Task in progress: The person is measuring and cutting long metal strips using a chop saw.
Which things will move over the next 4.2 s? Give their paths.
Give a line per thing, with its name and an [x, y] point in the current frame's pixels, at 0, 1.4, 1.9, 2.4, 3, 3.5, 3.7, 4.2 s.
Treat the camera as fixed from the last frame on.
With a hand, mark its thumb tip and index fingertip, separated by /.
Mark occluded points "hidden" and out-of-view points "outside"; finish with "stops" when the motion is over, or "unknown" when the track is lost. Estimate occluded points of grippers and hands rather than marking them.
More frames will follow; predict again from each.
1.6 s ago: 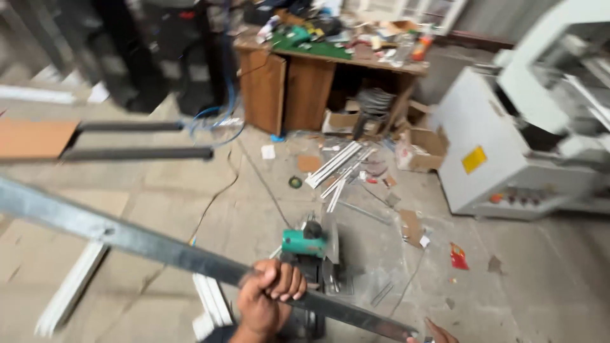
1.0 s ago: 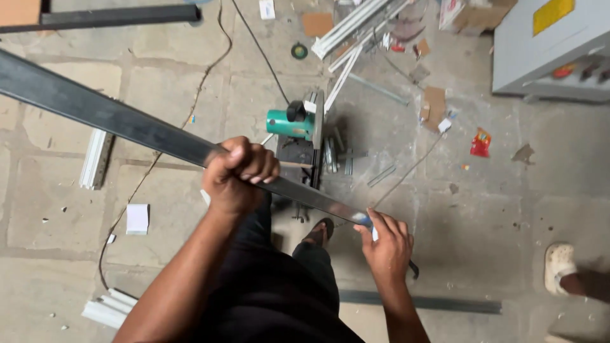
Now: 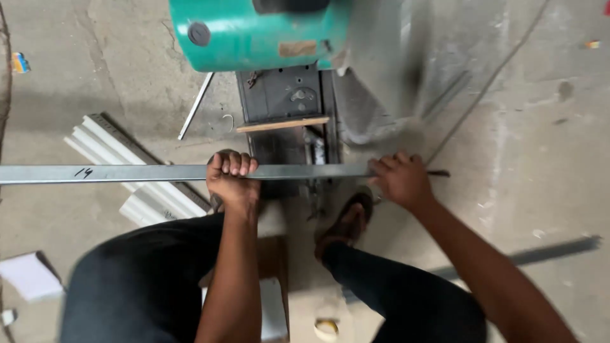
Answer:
long galvanized metal strip marked 14: [162, 172] [186, 187] [183, 184] [178, 188] [202, 194] stops
blue and white tape measure: hidden [352, 279] [375, 259] [398, 240] [378, 209] [377, 189] [374, 188] [370, 194]
chop saw vise clamp with screw handle: [315, 181] [331, 219] [328, 234] [332, 253] stops
left hand: [213, 155]/[224, 172] [200, 186]/[213, 199] [202, 182]/[215, 196] [212, 176]/[222, 189] [227, 178]/[234, 190] [224, 179]/[234, 184] [226, 182]/[237, 187] [227, 179]/[231, 183]
right hand: [370, 181]/[373, 164] [339, 280]/[332, 279] [351, 279]/[343, 267] [386, 240]/[384, 233] [377, 188]/[369, 192] [366, 183]/[367, 183] [365, 182]/[367, 179] [363, 181]/[364, 174]

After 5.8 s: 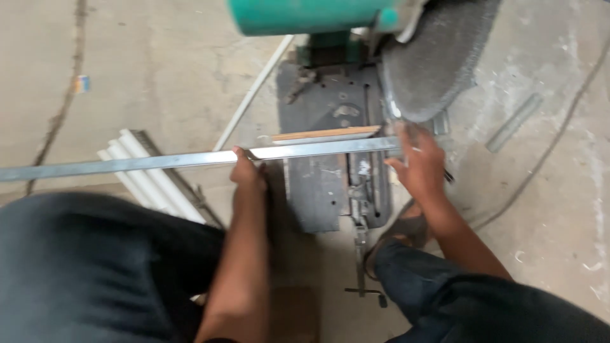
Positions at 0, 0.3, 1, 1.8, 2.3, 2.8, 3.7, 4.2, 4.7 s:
long galvanized metal strip marked 14: [186, 159] [201, 161] [79, 207] [79, 207] [195, 183] [194, 181] [173, 187] [210, 183] [213, 181]
blue and white tape measure: hidden [500, 193] [546, 155] [486, 166] [502, 160] [513, 155] [487, 173] [483, 183] [485, 186]
left hand: [235, 146]/[245, 156] [295, 137]/[298, 138] [442, 200]/[439, 198] [163, 183]/[184, 184] [128, 191]/[146, 190] [120, 191]/[135, 194] [188, 177]/[179, 162] [205, 195]/[209, 180] [222, 188]/[210, 179]
right hand: [388, 160]/[403, 134] [463, 175]/[475, 166] [515, 143]/[506, 123] [462, 177]/[468, 170] unknown

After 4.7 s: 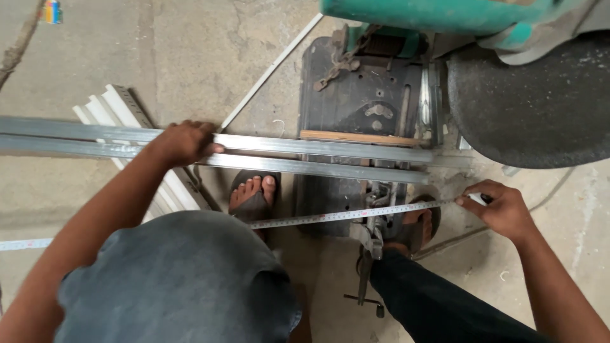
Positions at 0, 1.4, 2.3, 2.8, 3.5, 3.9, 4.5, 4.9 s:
long galvanized metal strip marked 14: [210, 139] [174, 135] [174, 135] [174, 135] [167, 143] [155, 149] [172, 160] [179, 146]
second long galvanized metal strip: [195, 157] [165, 187] [118, 175] [124, 183] stops
left hand: [223, 149]/[208, 137] [162, 183]/[184, 178] [215, 176]/[209, 150] [153, 126]/[80, 111] [195, 159]/[183, 136] [209, 158]/[196, 143] [194, 165]/[202, 151] [170, 162]/[173, 139]

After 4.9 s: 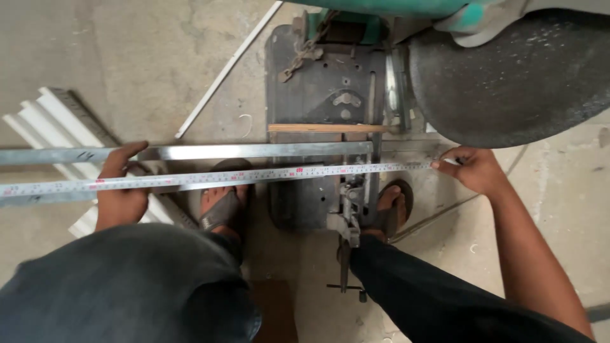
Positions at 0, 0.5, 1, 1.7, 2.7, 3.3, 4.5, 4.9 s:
long galvanized metal strip marked 14: [152, 152] [138, 152] [142, 152] [140, 157] [156, 153] [164, 153] [193, 159] [196, 159]
blue and white tape measure: [454, 162] [431, 154] [424, 158] [419, 158] hidden hidden hidden hidden
left hand: [143, 168]/[144, 144] [90, 155]/[103, 149] [72, 155]/[93, 155] [86, 161]/[70, 168] [144, 165]/[155, 145] [155, 167]/[159, 142] [266, 166]/[255, 159] [270, 167]/[257, 160]
right hand: [434, 165]/[441, 161] [414, 160]/[427, 166] [409, 163]/[420, 162] [404, 164]/[414, 153] [384, 167]/[399, 158] [380, 162]/[399, 148] [373, 155]/[390, 135] [375, 154]/[391, 135]

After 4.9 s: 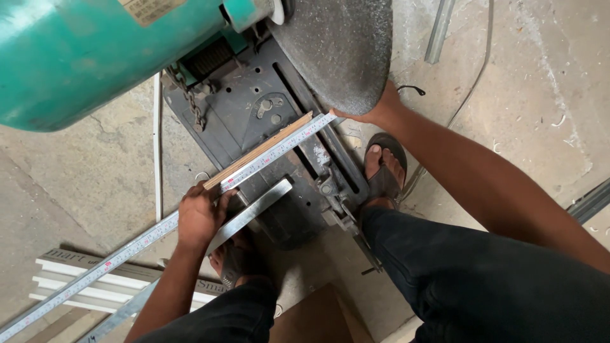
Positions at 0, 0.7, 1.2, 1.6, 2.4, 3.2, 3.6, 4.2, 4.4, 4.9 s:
blue and white tape measure: hidden hidden hidden hidden hidden [346, 133] [374, 126] [383, 113] stops
left hand: [233, 191]/[220, 191] [236, 190]/[223, 188] [234, 190]/[222, 185] [237, 190]/[223, 191] [211, 220]/[190, 210] [223, 230]/[222, 224] [216, 197]/[196, 192] [248, 183]/[215, 175] [250, 180]/[217, 171] [239, 178]/[196, 166]
right hand: [333, 111]/[338, 81] [335, 105]/[346, 89] [335, 105]/[349, 97] [337, 104]/[346, 94] [337, 123]/[337, 87] [320, 147]/[333, 138] [352, 137]/[367, 125] [329, 146]/[324, 131] [336, 149]/[317, 132] [347, 161]/[314, 134]

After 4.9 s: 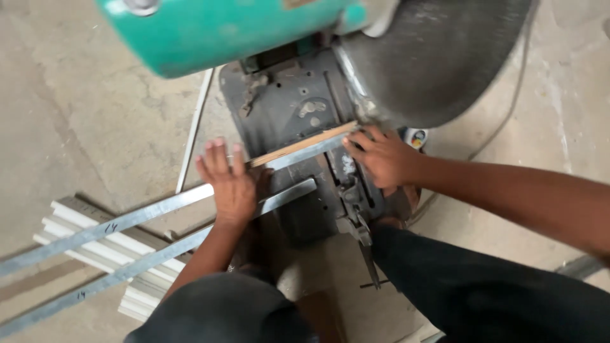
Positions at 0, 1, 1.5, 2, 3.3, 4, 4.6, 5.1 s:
long galvanized metal strip marked 14: [176, 201] [147, 203] [158, 205] [160, 202] [180, 197] [184, 194] [174, 195] [167, 195]
chop saw vise clamp with screw handle: [358, 229] [343, 219] [349, 224] [351, 221] [348, 210] [343, 195] [337, 199] [337, 188]
left hand: [268, 165]/[236, 144] [294, 164]/[297, 155] [294, 165]/[300, 154] [293, 163]/[297, 156] [297, 161]/[304, 151] [295, 160]/[301, 150] [293, 168]/[297, 150] [291, 162]/[294, 147]
right hand: [372, 171]/[346, 139] [332, 163]/[337, 145] [340, 189]/[346, 171] [338, 192]/[351, 187] [403, 172]/[388, 187] [352, 262]/[363, 270] [347, 264]/[346, 256] [349, 245]/[351, 251]

